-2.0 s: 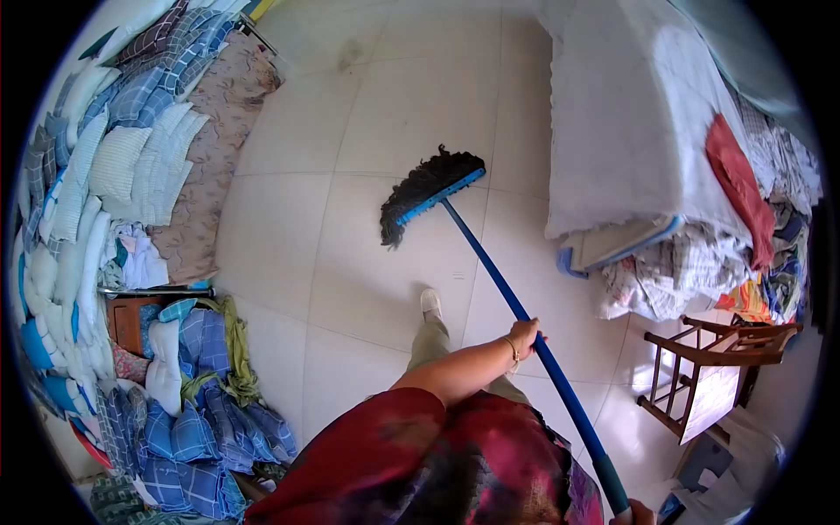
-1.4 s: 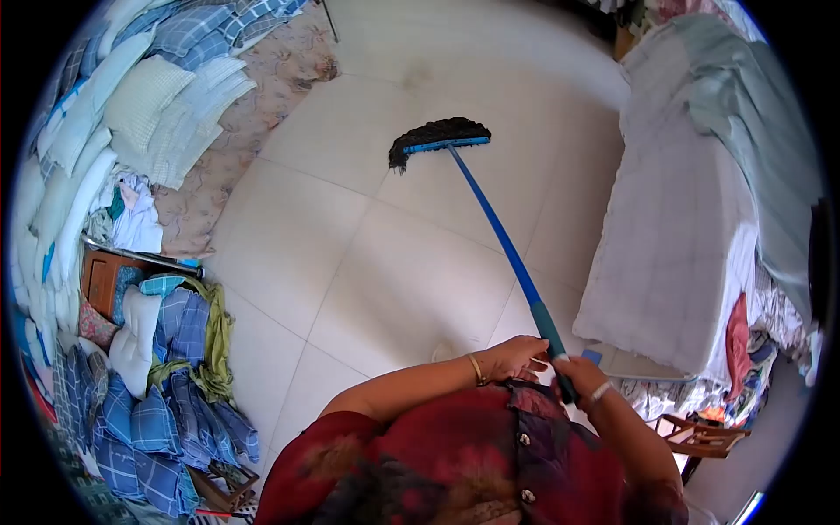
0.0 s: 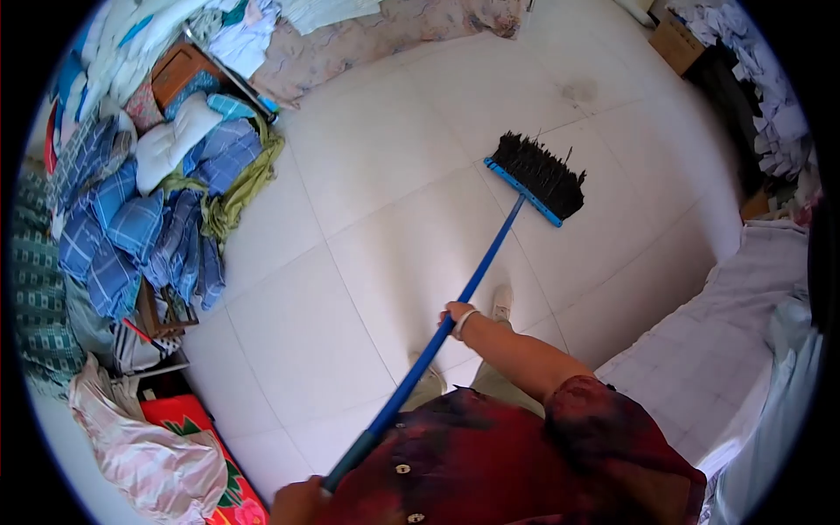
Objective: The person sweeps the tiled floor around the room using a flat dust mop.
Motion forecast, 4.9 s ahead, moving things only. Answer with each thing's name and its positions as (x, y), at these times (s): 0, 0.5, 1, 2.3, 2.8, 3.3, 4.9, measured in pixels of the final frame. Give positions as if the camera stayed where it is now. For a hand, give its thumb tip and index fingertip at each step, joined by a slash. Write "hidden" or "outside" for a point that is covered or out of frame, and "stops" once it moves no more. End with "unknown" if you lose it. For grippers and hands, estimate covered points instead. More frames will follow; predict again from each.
blue-handled flat dust mop: (483, 268) (359, 361) (384, 289) hidden hidden outside hidden
left hand: (330, 499)/(316, 492) outside (238, 499)/(238, 494) unknown
right hand: (444, 305)/(445, 307) (308, 418)/(309, 423) (355, 340)/(358, 343) unknown

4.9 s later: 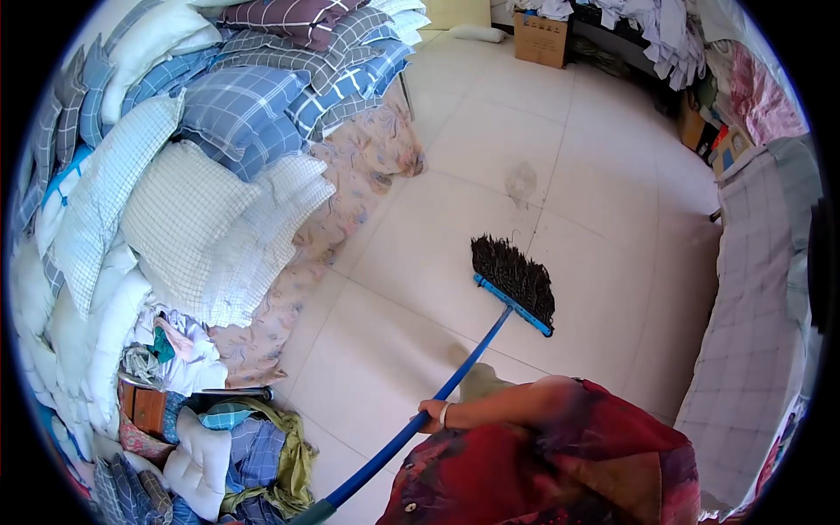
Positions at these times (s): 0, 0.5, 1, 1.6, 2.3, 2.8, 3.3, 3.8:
blue-handled flat dust mop: hidden hidden (583, 228) (556, 149) (559, 79) (523, 51) (486, 26) (469, 8)

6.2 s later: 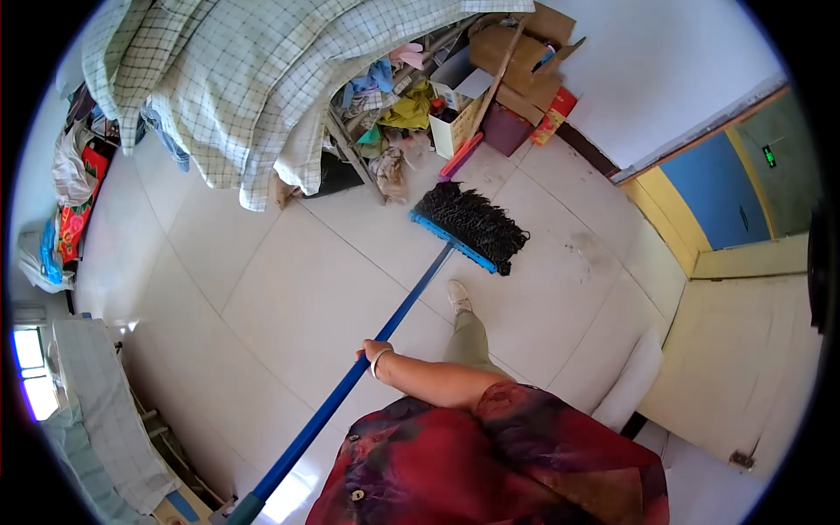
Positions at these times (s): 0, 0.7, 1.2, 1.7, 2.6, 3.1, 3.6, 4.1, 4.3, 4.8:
blue-handled flat dust mop: (400, 314) (459, 219) (418, 291) (412, 263) (459, 227) (420, 272) (353, 362) (402, 271) (425, 266) (436, 302)
left hand: outside/(178, 521) (295, 354)/(293, 351) (252, 470)/(246, 461) (169, 484)/(166, 481) (243, 323)/(239, 318) (170, 356)/(169, 347) outside (132, 423)/(132, 414) (206, 335)/(200, 323) (248, 412)/(242, 401)
right hand: (366, 343)/(358, 351) (467, 210)/(463, 214) (433, 269)/(426, 274) (386, 298)/(378, 303) (470, 195)/(468, 197) (473, 228)/(473, 231) (376, 318)/(372, 324) (416, 262)/(413, 267) (474, 232)/(472, 236) (489, 241)/(490, 247)

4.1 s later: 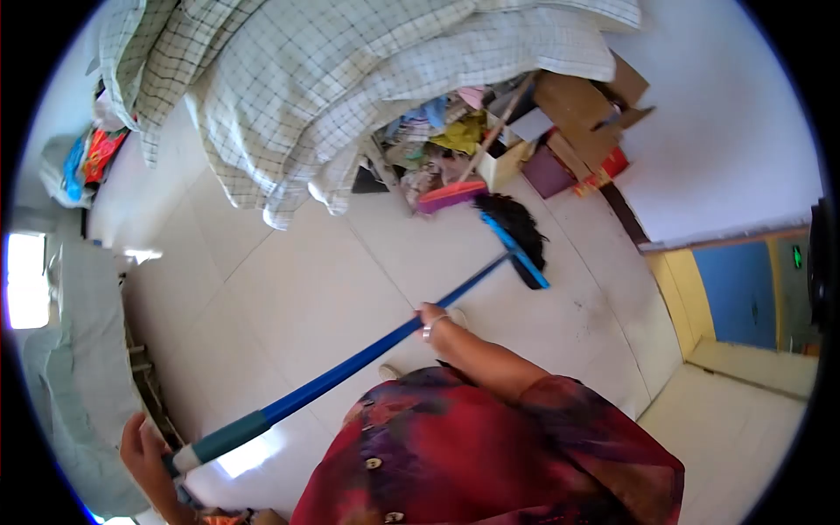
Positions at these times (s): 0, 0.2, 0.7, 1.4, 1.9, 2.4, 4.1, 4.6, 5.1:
blue-handled flat dust mop: (400, 333) (424, 328) (424, 365) (442, 461) (495, 437) (499, 419) hidden hidden (199, 357)
left hand: (145, 426)/(145, 415) (218, 378)/(213, 365) (242, 427)/(239, 416) (302, 509)/(295, 504) (355, 516)/(350, 516) (360, 515)/(352, 511) unknown
right hand: (421, 306)/(416, 310) (485, 284)/(482, 288) (495, 302)/(495, 308) (482, 416)/(481, 421) (527, 378)/(528, 385) (526, 374)/(527, 381) unknown

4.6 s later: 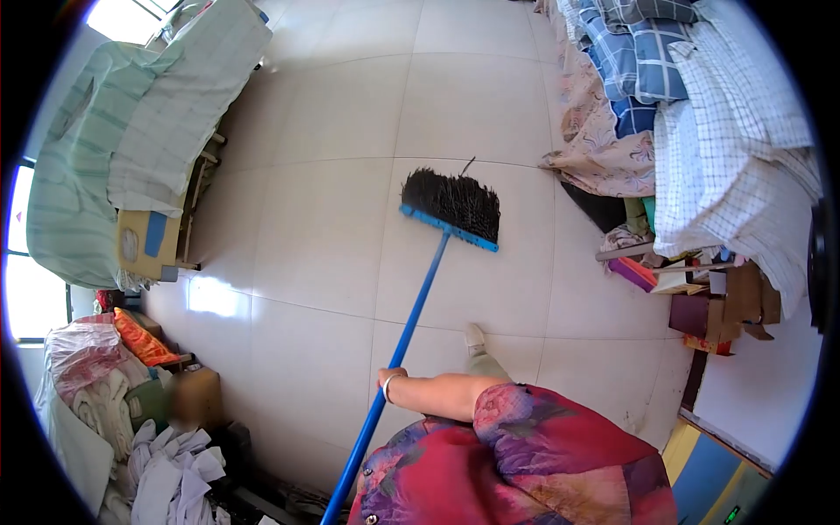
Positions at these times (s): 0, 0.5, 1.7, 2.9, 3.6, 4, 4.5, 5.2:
blue-handled flat dust mop: hidden (423, 237) (447, 272) (484, 364) (417, 353) (483, 338) (457, 332) (440, 383)

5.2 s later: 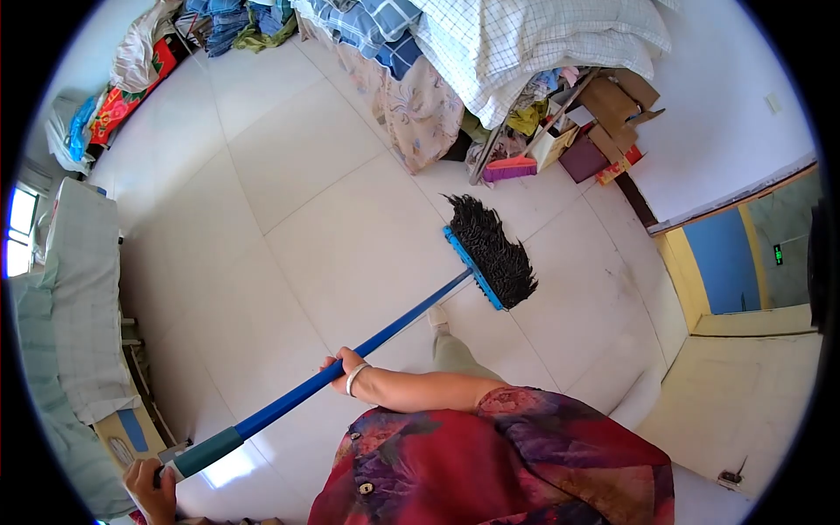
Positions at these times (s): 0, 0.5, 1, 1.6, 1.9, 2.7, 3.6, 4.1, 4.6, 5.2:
blue-handled flat dust mop: (381, 339) (436, 213) (477, 185) (430, 155) (443, 129) (532, 129) (547, 136) (498, 138) (515, 141) (497, 143)
left hand: (164, 470)/(160, 471) (284, 221)/(269, 221) (278, 187)/(269, 184) (290, 117)/(285, 112) (260, 83)/(255, 83) (410, 58)/(403, 60) (470, 62)/(463, 68) (309, 77)/(303, 84) (366, 77)/(355, 86) (323, 92)/(316, 107)
right hand: (336, 352)/(335, 354) (441, 221)/(442, 220) (439, 216)/(439, 217) (441, 188)/(437, 188) (419, 177)/(415, 174) (487, 162)/(485, 161) (538, 164)/(538, 163) (450, 169)/(446, 169) (469, 172)/(465, 171) (450, 177)/(445, 175)

